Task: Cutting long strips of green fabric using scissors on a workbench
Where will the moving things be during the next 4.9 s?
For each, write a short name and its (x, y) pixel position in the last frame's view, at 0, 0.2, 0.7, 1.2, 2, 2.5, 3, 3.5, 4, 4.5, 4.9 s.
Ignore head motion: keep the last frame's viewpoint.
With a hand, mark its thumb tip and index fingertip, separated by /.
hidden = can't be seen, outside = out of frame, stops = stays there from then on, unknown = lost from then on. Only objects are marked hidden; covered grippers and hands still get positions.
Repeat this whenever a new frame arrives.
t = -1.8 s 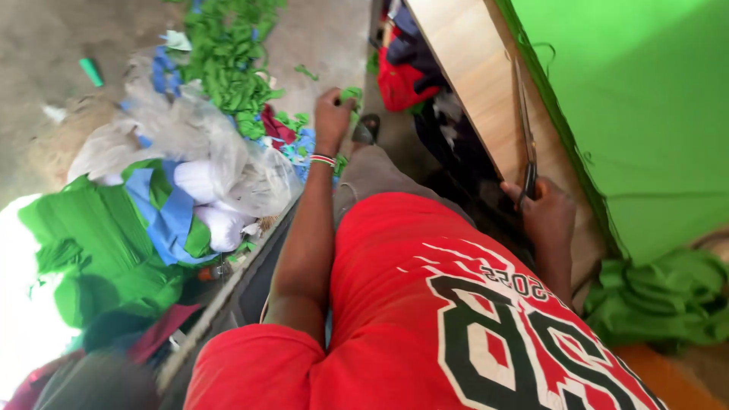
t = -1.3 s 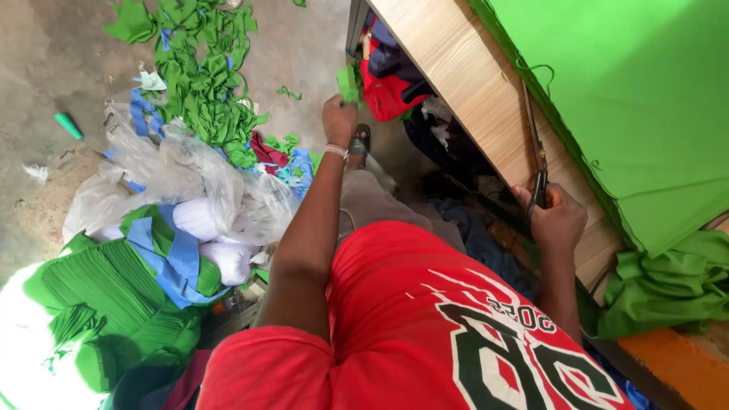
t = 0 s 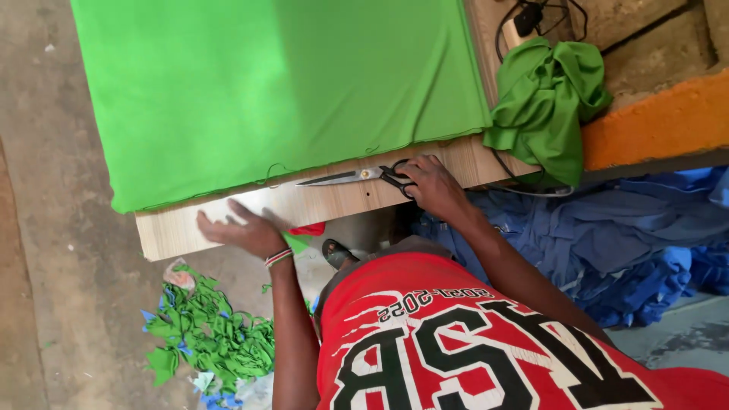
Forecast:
left hand: (226, 201)/(199, 216) (255, 180)/(224, 191) (260, 175)/(232, 186) (260, 175)/(231, 186) (263, 179)/(236, 190) (265, 181)/(238, 190) (264, 183)/(239, 190) (258, 185)/(235, 192) (256, 124)/(210, 121) (267, 129)/(222, 124) (265, 129)/(220, 123)
right hand: (405, 188)/(399, 168) (421, 153)/(425, 141) (467, 120)/(479, 122) (476, 119)/(487, 119) (469, 107)/(486, 99) (463, 89)/(481, 88) (467, 78)/(478, 77) (470, 78)/(478, 77) (391, 63)/(407, 29) (419, 50)/(438, 18) (434, 57)/(450, 26)

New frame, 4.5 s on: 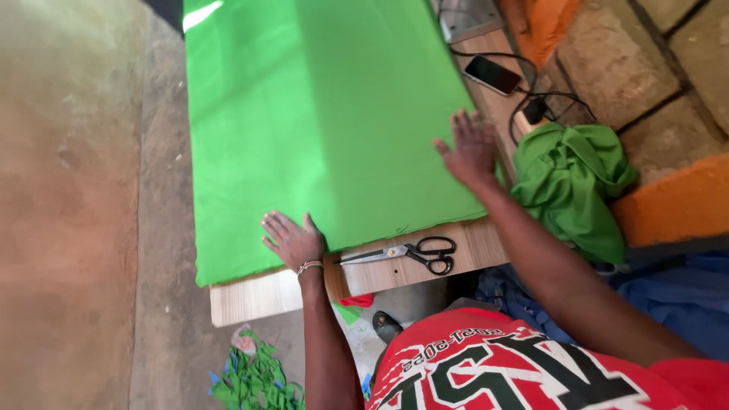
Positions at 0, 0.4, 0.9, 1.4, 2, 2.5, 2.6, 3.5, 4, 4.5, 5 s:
left hand: (308, 217)/(275, 215) (307, 217)/(273, 214) (246, 256)/(219, 261) (218, 285)/(204, 289) (221, 281)/(206, 286) (218, 280)/(204, 285) (216, 279)/(204, 284) (215, 280)/(202, 284) (221, 276)/(206, 279) (218, 273)/(208, 273) (205, 274)/(190, 284)
right hand: (428, 148)/(443, 122) (445, 151)/(457, 125) (446, 169)/(458, 142) (444, 179)/(457, 161) (287, 354)/(274, 326) (394, 236)/(389, 228) (399, 231)/(395, 228) (408, 242)/(403, 237) (355, 279)/(353, 277) (353, 271)/(352, 270) (356, 276)/(352, 271)

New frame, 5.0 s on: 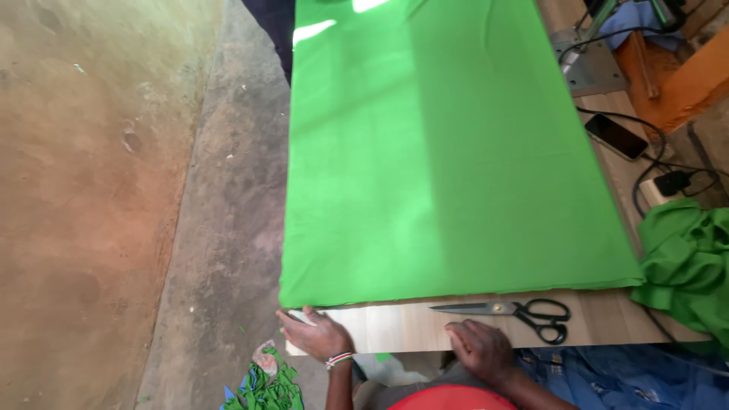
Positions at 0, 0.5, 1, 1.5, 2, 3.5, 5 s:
black-handled tailor scissors: (501, 309) (501, 309) (501, 310) (540, 316) (598, 309) stops
left hand: (303, 307)/(278, 312) (298, 314)/(272, 308) (304, 310)/(279, 308) (301, 313)/(279, 310) (304, 311)/(279, 309) (276, 315)/(271, 307) (284, 311)/(273, 304)
right hand: (453, 334)/(448, 328) (450, 321)/(448, 315) (457, 306)/(463, 302) (502, 325)/(507, 323) (562, 313)/(571, 312) (469, 324)/(491, 319) (469, 328)/(488, 318)

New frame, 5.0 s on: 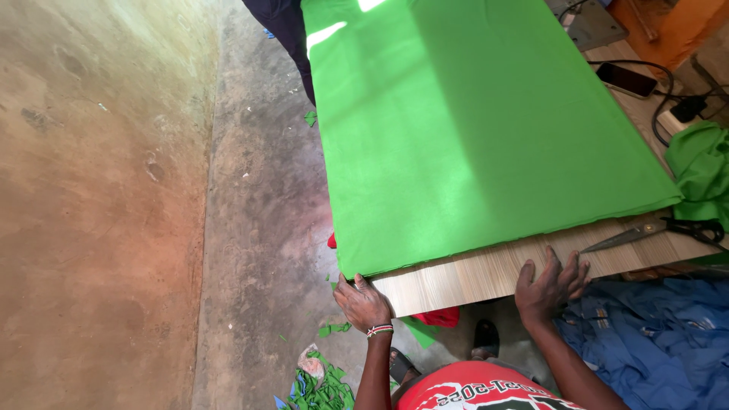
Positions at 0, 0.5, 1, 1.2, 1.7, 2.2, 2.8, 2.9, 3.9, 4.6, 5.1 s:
right hand: (533, 264)/(550, 250) (534, 264)/(550, 251) (535, 264)/(551, 251) (535, 264)/(550, 251) (535, 265)/(550, 252) (535, 265)/(550, 252) (533, 266)/(545, 250) (534, 267)/(545, 250) (541, 267)/(548, 249) (542, 265)/(550, 248) (549, 263)/(551, 247)

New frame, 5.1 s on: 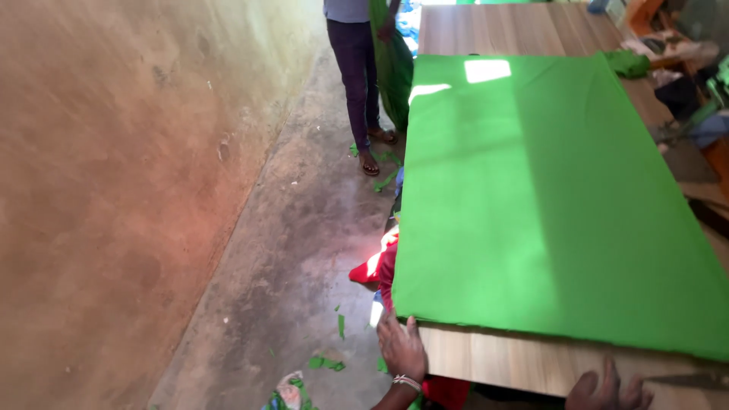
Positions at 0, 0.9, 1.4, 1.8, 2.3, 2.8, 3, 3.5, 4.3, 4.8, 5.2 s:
long green fabric sheet: (392, 63) (392, 63) (273, 306) (276, 285) (256, 301) (245, 289) (271, 288) (291, 263) (266, 248) (233, 269) (261, 278)
left hand: (411, 317)/(390, 309) (310, 293)/(330, 290) (306, 297)/(311, 296) (282, 346)/(289, 357) (189, 327)/(203, 321) (156, 301)/(164, 294) (225, 302)/(229, 299) (331, 301)/(341, 304) (284, 385)/(290, 371) (236, 406)/(246, 351) (259, 372)/(277, 365)
right hand: (602, 376)/(610, 359) (525, 301)/(536, 294) (322, 274)/(324, 271) (340, 321)/(344, 315) (341, 405)/(371, 398) outside outside outside (331, 391)/(369, 385) (328, 401)/(336, 393) outside/(414, 399)

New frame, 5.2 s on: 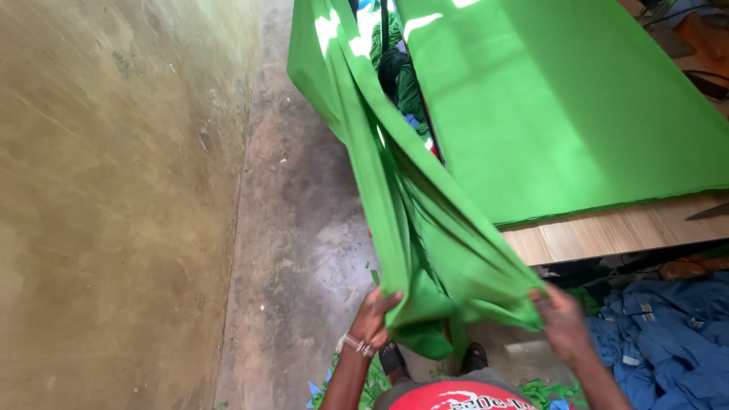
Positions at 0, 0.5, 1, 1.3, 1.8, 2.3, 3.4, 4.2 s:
long green fabric sheet: (404, 194) (403, 229) (476, 260) (494, 273) (440, 243) (451, 263) (446, 268) (457, 262)
left hand: (402, 290)/(401, 289) (355, 330)/(353, 310) (350, 391)/(351, 376) (356, 399)/(351, 390) (410, 382)/(399, 368) (483, 347)/(482, 361) (466, 348)/(472, 339) (444, 333)/(450, 343)
right hand: (534, 292)/(525, 283) (534, 308)/(528, 300) (656, 326)/(657, 311) (667, 331)/(666, 331) (570, 359)/(561, 354) (512, 367)/(509, 364) (485, 362)/(479, 359) (470, 321)/(457, 325)

